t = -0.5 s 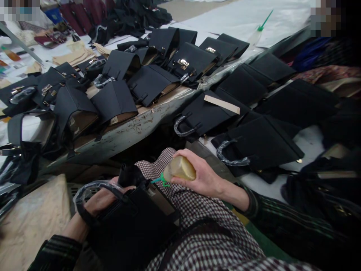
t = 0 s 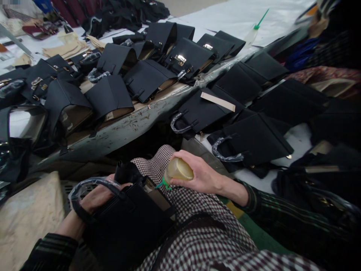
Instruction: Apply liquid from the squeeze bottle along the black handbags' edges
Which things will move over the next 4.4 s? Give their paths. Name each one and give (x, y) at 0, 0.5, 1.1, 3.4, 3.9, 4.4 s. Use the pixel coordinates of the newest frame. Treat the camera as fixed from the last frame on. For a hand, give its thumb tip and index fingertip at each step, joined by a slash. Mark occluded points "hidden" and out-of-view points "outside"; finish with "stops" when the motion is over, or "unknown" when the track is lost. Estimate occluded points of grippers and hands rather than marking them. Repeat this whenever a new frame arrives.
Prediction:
squeeze bottle with green nozzle: (177, 171) (183, 181) (187, 182) (179, 184) (181, 180) (187, 184)
black handbag with plastic-wrapped handles: (130, 221) (130, 223) (138, 232) (130, 232) (134, 237) (144, 241)
right hand: (169, 184)/(170, 160) (177, 196)/(174, 172) (182, 184)/(184, 176) (172, 195)/(173, 173) (175, 187)/(177, 172) (181, 193)/(181, 174)

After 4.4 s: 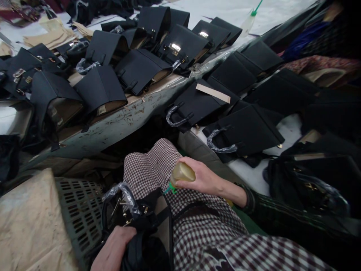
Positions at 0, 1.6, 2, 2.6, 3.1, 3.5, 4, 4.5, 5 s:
squeeze bottle with green nozzle: (182, 175) (179, 164) (172, 163) (174, 166) (182, 184) (181, 174) (186, 181) (194, 193) (196, 181)
black handbag with plastic-wrapped handles: (141, 230) (135, 207) (136, 209) (137, 209) (138, 213) (139, 211) (138, 211) (138, 212) (137, 216)
left hand: (130, 229)/(136, 245) (134, 220)/(143, 224) (135, 225)/(138, 217) (136, 222)/(139, 216) (135, 224)/(141, 218) (137, 222)/(142, 217) (135, 222)/(139, 216) (136, 222)/(142, 212) (135, 218)/(136, 210)
right hand: (176, 184)/(176, 165) (174, 166)/(176, 154) (166, 169)/(169, 153) (169, 169)/(171, 161) (177, 184)/(178, 179) (176, 174)/(178, 167) (180, 183)/(181, 174) (190, 202)/(186, 179) (200, 176)/(193, 172)

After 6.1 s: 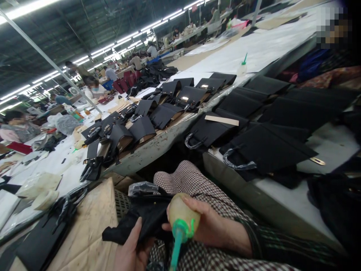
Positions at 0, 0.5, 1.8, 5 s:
squeeze bottle with green nozzle: (183, 216) (179, 192) (180, 170) (180, 174)
black handbag with plastic-wrapped handles: (148, 217) (148, 204) (156, 200) hidden
left hand: (142, 219)/(140, 213) (153, 226)/(147, 207) (161, 197)/(170, 185) unknown
right hand: (187, 197)/(174, 207) (179, 176)/(171, 186) (182, 157)/(172, 169) (175, 189)/(178, 162)

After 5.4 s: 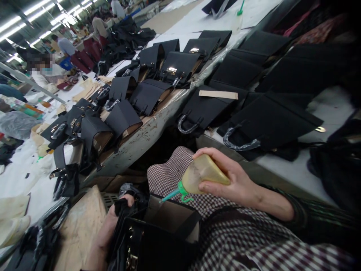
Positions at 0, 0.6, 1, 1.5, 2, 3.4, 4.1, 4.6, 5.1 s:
squeeze bottle with green nozzle: (202, 175) (190, 167) (195, 170) (197, 174) (202, 180) (201, 178) (196, 172) (198, 173) (203, 180)
right hand: (197, 187)/(196, 160) (185, 182)/(184, 156) (189, 184)/(186, 162) (193, 188)/(188, 166) (198, 193)/(193, 172) (197, 190)/(193, 169) (192, 185)/(191, 161) (193, 185)/(192, 162) (199, 192)/(196, 171)

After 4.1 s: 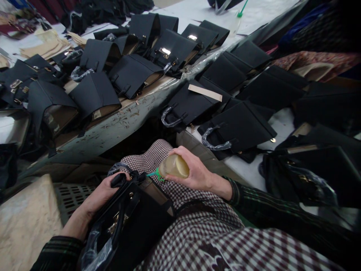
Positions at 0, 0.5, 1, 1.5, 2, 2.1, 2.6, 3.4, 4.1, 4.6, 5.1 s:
squeeze bottle with green nozzle: (173, 167) (174, 168) (178, 175) (181, 180) (180, 179) (181, 182) (185, 165) (161, 166) (161, 179) (162, 167) (153, 173)
black handbag with plastic-wrapped handles: (133, 222) (133, 222) (132, 222) (133, 222) (133, 223) (133, 224) (120, 211) (123, 213) (121, 214) (118, 212) (117, 214)
left hand: (131, 187)/(128, 180) (131, 187)/(129, 181) (132, 188)/(129, 181) (131, 188)/(129, 181) (132, 188)/(129, 182) (133, 188)/(130, 182) (117, 194)/(119, 194) (120, 215)/(124, 211) (113, 217)/(114, 211) (108, 220)/(108, 215) (110, 220)/(109, 213)
right hand: (166, 180)/(169, 155) (167, 180)/(170, 156) (172, 187)/(173, 165) (174, 192)/(173, 171) (174, 190)/(174, 169) (176, 193)/(174, 173) (179, 170)/(181, 154) (156, 175)/(157, 160) (163, 168)/(155, 178) (166, 157)/(154, 167) (156, 162)/(148, 170)

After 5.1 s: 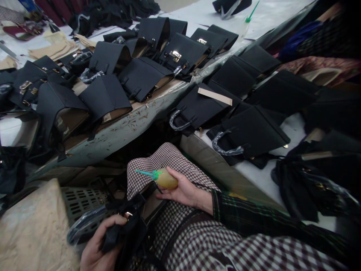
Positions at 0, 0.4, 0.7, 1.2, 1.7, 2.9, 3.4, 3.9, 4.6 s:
squeeze bottle with green nozzle: (165, 179) (168, 180) (169, 180) (169, 176) (188, 169) (180, 179) (182, 183) (185, 180) (191, 197)
black handbag with plastic-wrapped handles: (131, 224) (127, 219) (125, 222) (131, 227) (135, 222) (139, 227) stops
left hand: (126, 232)/(123, 223) (117, 221)/(114, 214) (114, 223)/(108, 216) (126, 241)/(123, 231) (128, 218)/(127, 210) (136, 233)/(139, 228) (138, 251)/(141, 245) (133, 251)/(142, 246) (136, 248)/(142, 240)
right hand: (168, 168)/(159, 176) (171, 168)/(162, 176) (171, 169)/(161, 178) (173, 166)/(163, 177) (184, 175)/(184, 159) (174, 186)/(173, 171) (176, 187)/(176, 174) (179, 180)/(181, 174) (185, 194)/(185, 192)

